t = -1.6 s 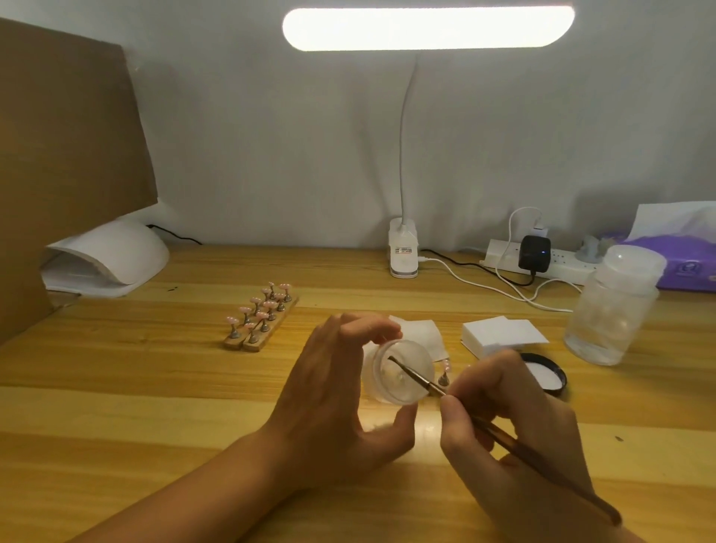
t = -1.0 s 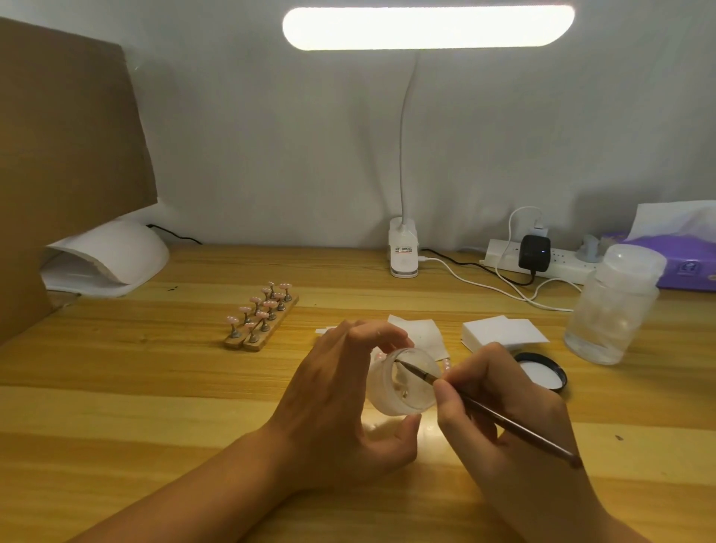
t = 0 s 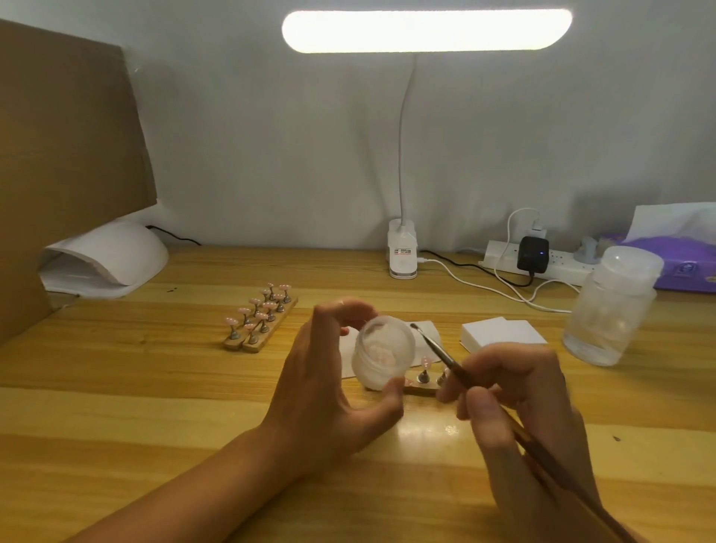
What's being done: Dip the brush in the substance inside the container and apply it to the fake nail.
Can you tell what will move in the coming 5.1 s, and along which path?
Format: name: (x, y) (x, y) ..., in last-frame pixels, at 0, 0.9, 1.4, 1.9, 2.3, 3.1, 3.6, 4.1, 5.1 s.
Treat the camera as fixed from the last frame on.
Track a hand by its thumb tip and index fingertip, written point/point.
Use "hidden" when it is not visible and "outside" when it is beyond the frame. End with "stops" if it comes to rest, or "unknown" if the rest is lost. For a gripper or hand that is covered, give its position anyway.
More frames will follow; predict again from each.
brown-handled nail brush: (519, 432) (546, 388) (550, 380) (536, 412) (504, 438) (501, 437) (499, 439) (504, 444) (512, 416)
small translucent jar: (384, 353) (329, 324) stops
wooden holder strip with fake nails: (425, 387) (425, 387) (417, 388) (402, 392) stops
pink fake nail on a metal peg: (443, 375) (443, 375) (443, 375) (423, 372) (427, 376) (431, 371) stops
left hand: (409, 387)/(375, 308) (405, 397)/(396, 327) (396, 393)/(392, 349) (394, 408)/(388, 385) (396, 392)/(395, 371) (400, 396)/(415, 361) stops
right hand: (465, 387)/(463, 361) (466, 362)/(466, 356) (486, 337)/(475, 339) (451, 370)/(439, 362) (434, 382)/(450, 377) (435, 395)/(443, 384) (433, 401)/(442, 388) (436, 407)/(445, 394) (438, 383)/(455, 386)

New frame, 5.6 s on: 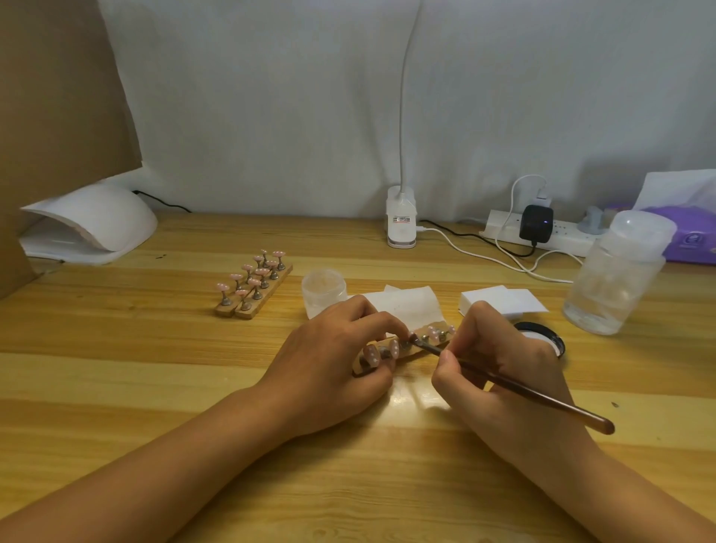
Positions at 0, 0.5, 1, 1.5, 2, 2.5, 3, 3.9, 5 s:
brown-handled nail brush: (511, 384) (523, 385) (511, 384) (528, 391) (506, 388) (514, 392) (495, 386) (494, 392) (491, 395)
left hand: (396, 361)/(413, 335) (396, 361)/(412, 334) (396, 361)/(412, 333) (396, 362)/(412, 334) (395, 363)/(412, 333) (396, 363)/(412, 336) (387, 350)/(408, 329) stops
right hand: (436, 356)/(454, 356) (441, 359)/(458, 358) (436, 355)/(452, 355) (442, 357)/(457, 355) (433, 361)/(447, 354) (440, 365)/(453, 358) (434, 348)/(438, 326) (432, 370)/(434, 355) (427, 373)/(428, 356)

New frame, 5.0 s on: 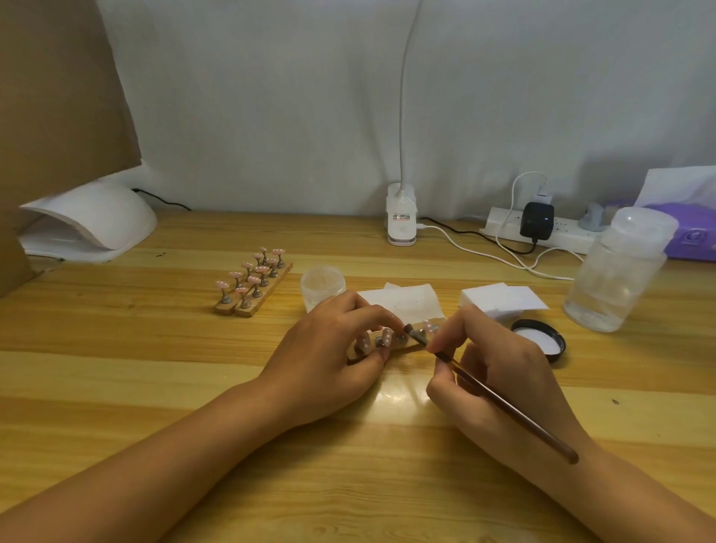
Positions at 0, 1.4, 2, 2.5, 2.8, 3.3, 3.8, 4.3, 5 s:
brown-handled nail brush: (491, 393) (490, 381) (482, 390) (483, 392) (487, 394) (493, 367) (502, 368) (495, 369) (491, 378)
left hand: (389, 349)/(406, 325) (390, 342)/(388, 336) stops
right hand: (427, 371)/(428, 353) (426, 360)/(436, 344) (413, 369)/(426, 359) (418, 376)/(429, 360) (424, 375)/(432, 365) (434, 341)/(439, 351) (439, 345)/(445, 352) (432, 344)/(439, 349) (430, 355)/(438, 347)

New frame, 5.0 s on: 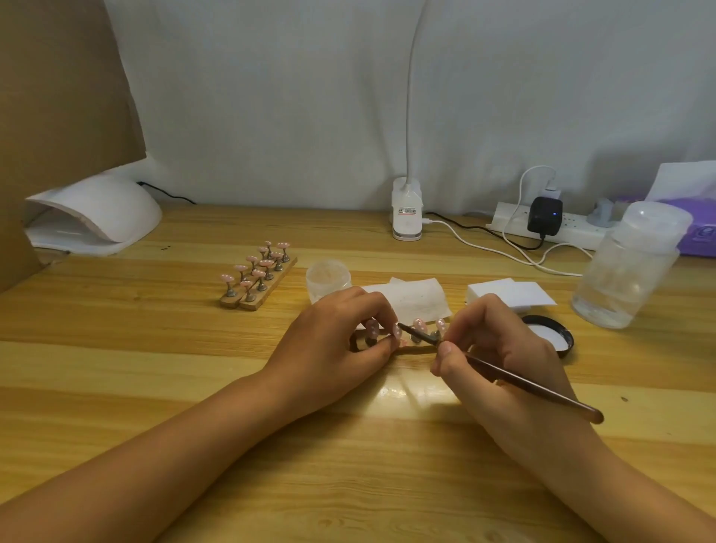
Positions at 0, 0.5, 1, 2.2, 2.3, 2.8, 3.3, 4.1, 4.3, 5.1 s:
brown-handled nail brush: (499, 373) (504, 383) (493, 387) (479, 382) (478, 381) (466, 379) (470, 387) (504, 350) (505, 346) (534, 336)
small translucent jar: (328, 279) (328, 279) (328, 279) (328, 279) (328, 279) (328, 279) (328, 279) (328, 279) (328, 279) (344, 279)
pink fake nail on a metal peg: (441, 329) (440, 331) (438, 330) (425, 329) (424, 329) (422, 329) (421, 329) (419, 324) (440, 325) (440, 325)
left hand: (396, 338)/(397, 332) (396, 338)/(396, 330) (399, 339)/(397, 328) (387, 329)/(374, 324) (387, 327)/(376, 323) (385, 331)/(378, 322) (386, 333)/(381, 322) (392, 331)/(384, 296) (398, 333)/(385, 286) (366, 298)/(328, 239)
right hand: (436, 349)/(445, 341) (432, 358)/(445, 349) (423, 363)/(437, 352) (425, 367)/(440, 346) (425, 366)/(437, 348) (416, 370)/(427, 353) (417, 375)/(429, 362) (460, 308)/(459, 321) (464, 303)/(464, 311) (480, 302)/(491, 304)

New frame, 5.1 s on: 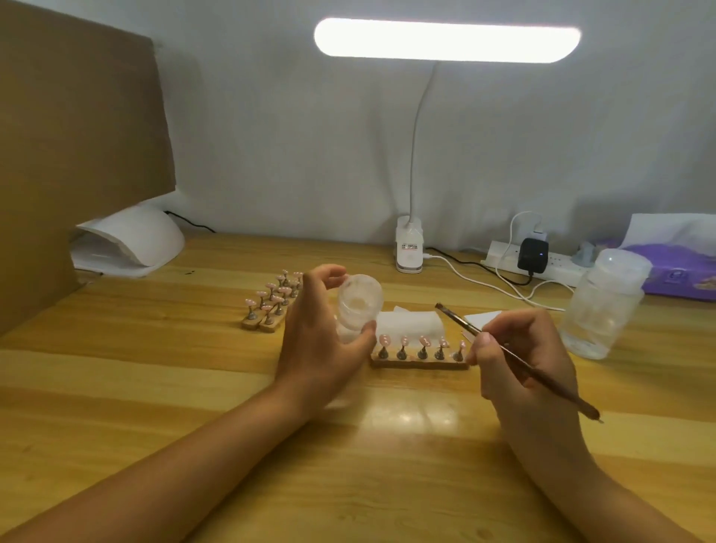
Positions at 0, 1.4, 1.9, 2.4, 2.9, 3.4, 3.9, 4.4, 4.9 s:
brown-handled nail brush: (517, 359) (496, 390) (486, 395) (534, 406) (522, 384) (516, 376) (520, 379) (536, 387) (518, 384)
small translucent jar: (358, 307) (421, 354) (422, 355) (417, 351) (350, 313) stops
left hand: (375, 324)/(344, 272) (428, 389)/(421, 316) (428, 391)/(419, 316) (425, 382)/(406, 307) (361, 324)/(330, 273) (393, 345)/(381, 303) (394, 360)/(388, 316) (388, 364)/(389, 351) (390, 366)/(390, 352)
right hand: (472, 330)/(482, 332) (444, 367)/(456, 368) (437, 377)/(450, 363) (475, 377)/(486, 365) (467, 348)/(470, 338) (465, 344)/(472, 333) (466, 350)/(472, 339) (470, 358)/(480, 356) (459, 357)/(470, 352)

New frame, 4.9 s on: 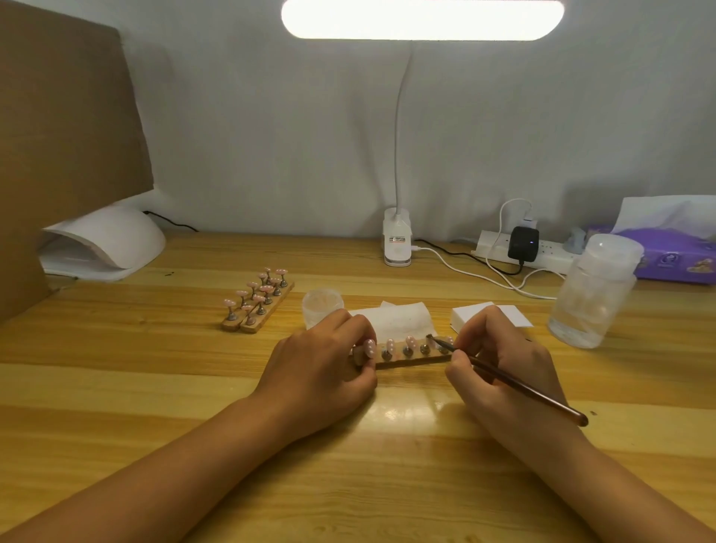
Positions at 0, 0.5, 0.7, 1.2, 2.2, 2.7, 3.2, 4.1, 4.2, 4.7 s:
brown-handled nail brush: (507, 378) (510, 382) (516, 384) (480, 368) (466, 392) (481, 380) (464, 397) (497, 388) (498, 393) (493, 405)
wooden holder strip with fake nails: (406, 354) (406, 354) (406, 354) (405, 354) (406, 369) (403, 363) stops
pink fake nail on a metal peg: (426, 346) (426, 347) (426, 346) (427, 350) (430, 366) (441, 348) (419, 361) (396, 341) (394, 337) (393, 332)
left hand: (376, 363)/(375, 349) (376, 363)/(371, 349) (376, 364)/(373, 349) (374, 367)/(372, 352) (375, 376)/(369, 359) (384, 367)/(377, 327) (411, 374)/(414, 359) (390, 340)/(392, 338) (387, 337)/(394, 334) (384, 337)/(392, 329)
right hand: (446, 353)/(456, 347) (446, 358)/(456, 354) (447, 359)/(459, 360) (435, 359)/(446, 327) (430, 371)/(435, 344) (433, 359)/(452, 326) (412, 375)/(434, 343) (453, 340)/(450, 312) (450, 351)/(453, 323) (434, 359)/(437, 356)

